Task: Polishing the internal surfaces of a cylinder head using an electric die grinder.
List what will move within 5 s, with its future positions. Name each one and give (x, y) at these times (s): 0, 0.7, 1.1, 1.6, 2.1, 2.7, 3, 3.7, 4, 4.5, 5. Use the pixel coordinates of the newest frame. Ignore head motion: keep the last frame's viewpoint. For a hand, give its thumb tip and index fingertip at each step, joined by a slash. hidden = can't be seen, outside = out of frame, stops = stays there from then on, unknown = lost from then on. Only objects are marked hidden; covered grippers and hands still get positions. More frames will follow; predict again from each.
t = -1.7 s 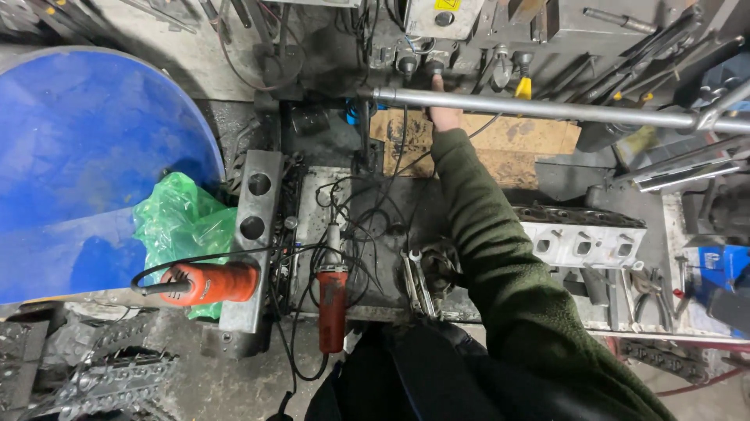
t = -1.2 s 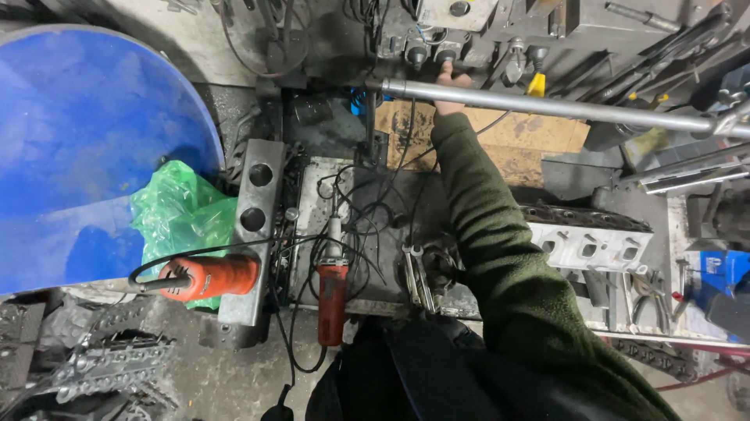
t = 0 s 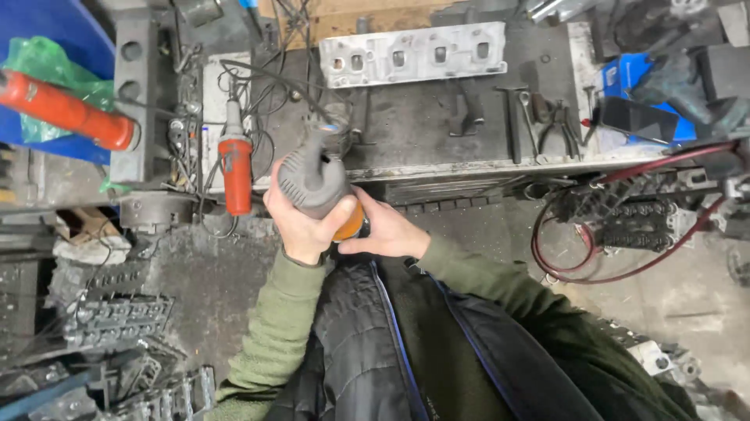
orange and black electric die grinder: (321, 194) (289, 198) (251, 183) (266, 118) (234, 143) (181, 3) (127, 2) (203, 33) (202, 42) (106, 75) (133, 30)
left hand: (355, 201)/(313, 159) (169, 129)/(168, 52) (109, 64)/(79, 64) outside (130, 72)/(176, 73) outside outside (140, 29)/(164, 16) (120, 54)/(143, 24) (5, 118)/outside (65, 40)/(62, 9)
right hand: (340, 249)/(343, 183) (340, 204)/(296, 140) (306, 166)/(281, 138) (310, 116)/(301, 58) (275, 117)/(258, 80) (229, 16)/outside (266, 96)/(266, 44) (355, 148)/(364, 157) (358, 121)/(367, 130) (283, 198)/(273, 193) (268, 239)/(262, 240)

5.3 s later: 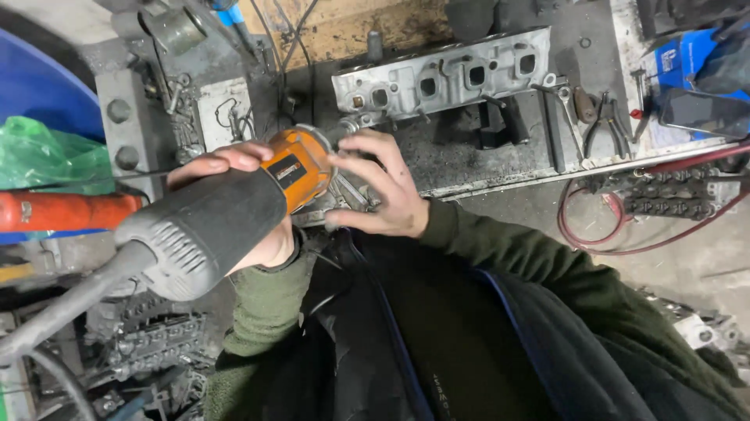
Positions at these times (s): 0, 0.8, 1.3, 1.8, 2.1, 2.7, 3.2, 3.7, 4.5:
orange and black electric die grinder: (267, 187) (320, 119) (342, 117) (367, 100) (382, 93) (372, 89) (349, 59) (352, 83) (354, 109)
left hand: (180, 241)/(215, 175) (217, 124)/(308, 105) (255, 159)/(313, 115) (307, 123)/(365, 99) (326, 101)/(385, 86) (319, 94)/(378, 81) (275, 65)/(340, 45) (284, 80)/(342, 70) (296, 127)/(347, 106)
right hand: (327, 222)/(331, 165) (329, 167)/(331, 81) (347, 158)/(343, 71) (361, 153)/(368, 69) (373, 146)/(383, 63) (365, 145)/(376, 59) (348, 121)/(360, 29) (349, 137)/(359, 53) (352, 160)/(362, 76)

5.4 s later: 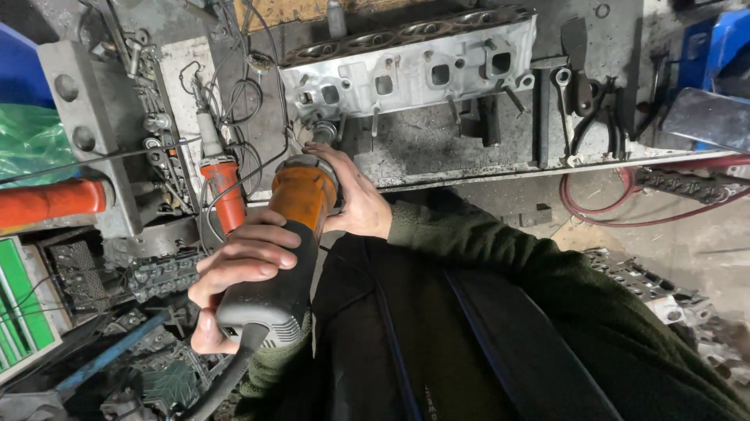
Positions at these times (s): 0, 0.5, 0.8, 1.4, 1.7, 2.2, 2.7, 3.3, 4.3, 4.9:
orange and black electric die grinder: (293, 220) (267, 213) (282, 203) (258, 191) (262, 191) (264, 196) (264, 204) (266, 185) (271, 171) (299, 165)
left hand: (208, 317)/(268, 266) (173, 312)/(236, 259) (174, 303)/(244, 250) (153, 300)/(220, 237) (152, 302)/(220, 244) (147, 300)/(223, 242) (152, 313)/(221, 252) (145, 291)/(217, 237) (140, 268)/(228, 215) (211, 264)/(283, 210)
right hand: (309, 234)/(314, 150) (288, 223)/(288, 138) (300, 218)/(308, 130) (280, 205)/(285, 110) (286, 210)/(290, 116) (286, 210)/(289, 113) (288, 213)/(290, 119) (291, 207)/(299, 107) (289, 197)/(307, 99) (313, 192)/(329, 89)

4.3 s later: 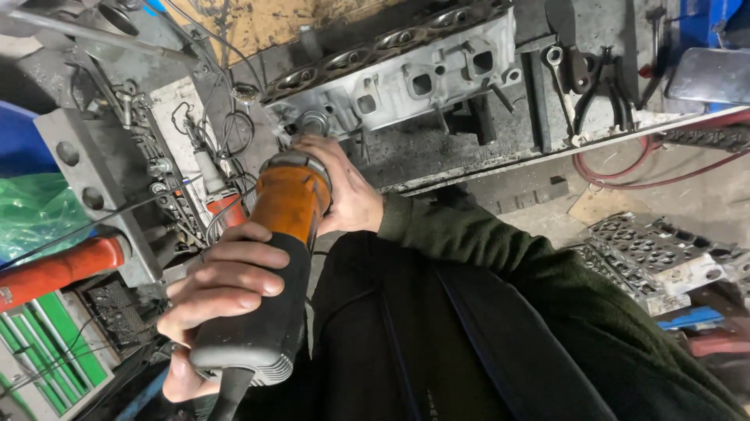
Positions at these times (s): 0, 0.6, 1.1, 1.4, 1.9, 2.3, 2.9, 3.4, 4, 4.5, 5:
orange and black electric die grinder: (280, 229) (306, 220) (335, 204) (337, 198) (375, 194) (362, 173) (445, 145) (412, 174) (460, 176) (520, 173) (521, 154)
left hand: (176, 363)/(248, 295) (240, 352)/(297, 279) (263, 340)/(324, 270) (259, 327)/(321, 262) (336, 324)/(387, 250) (309, 309)/(363, 232) (435, 273)/(474, 206) (381, 301)/(428, 230) (461, 302)/(500, 234) (555, 290)/(583, 225) (569, 265)/(583, 209)
right hand: (300, 238)/(303, 145) (322, 231)/(322, 131) (337, 217)/(347, 119) (339, 211)/(350, 108) (359, 208)/(377, 110) (356, 190)/(368, 87) (407, 174)/(445, 63) (388, 188)/(408, 82) (425, 195)/(453, 96) (467, 186)/(492, 91) (476, 183)/(498, 83)

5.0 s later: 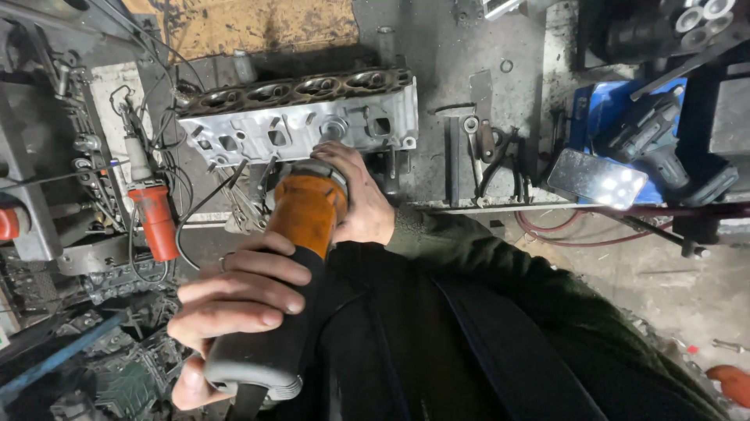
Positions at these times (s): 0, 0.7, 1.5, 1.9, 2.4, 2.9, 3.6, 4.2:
orange and black electric die grinder: (298, 237) (308, 261) (295, 280) (324, 283) (364, 275) (375, 242) (337, 228) (343, 230)
left hand: (191, 373)/(268, 314) (215, 395)/(286, 341) (186, 420)/(265, 367) outside/(317, 372) (307, 420)/(377, 364) (312, 377)/(378, 319) (254, 373)/(327, 315) (252, 378)/(329, 333)
right hand: (313, 241)/(325, 159) (317, 247)/(330, 179) (311, 253)/(327, 192) (327, 263)/(349, 205) (350, 257)/(379, 196) (357, 231)/(394, 158) (345, 218)/(354, 137) (345, 221)/(366, 144)

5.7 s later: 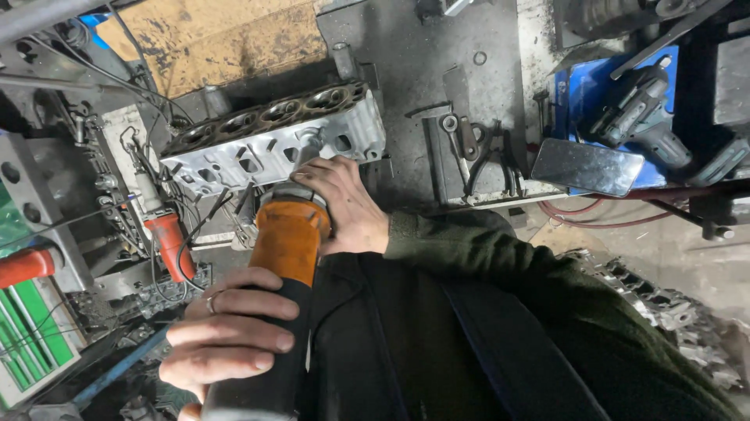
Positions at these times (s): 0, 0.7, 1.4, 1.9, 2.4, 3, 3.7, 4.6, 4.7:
orange and black electric die grinder: (284, 263) (302, 269) (349, 296) (345, 302) (354, 307) (312, 319) (248, 325) (172, 326) (166, 324)
left hand: (181, 418)/(256, 361) (191, 420)/(274, 363) outside/(343, 386) outside/(343, 395) outside/(354, 410) outside/(297, 417) outside/(201, 418) outside/(123, 404) outside/(114, 405)
right hand: (308, 247)/(303, 171) (315, 250)/(327, 177) (348, 267)/(367, 213) (349, 266)/(364, 222) (359, 272)/(374, 221) (331, 278)/(338, 236) (290, 288)/(283, 243) (231, 284)/(207, 250) (225, 283)/(200, 249)

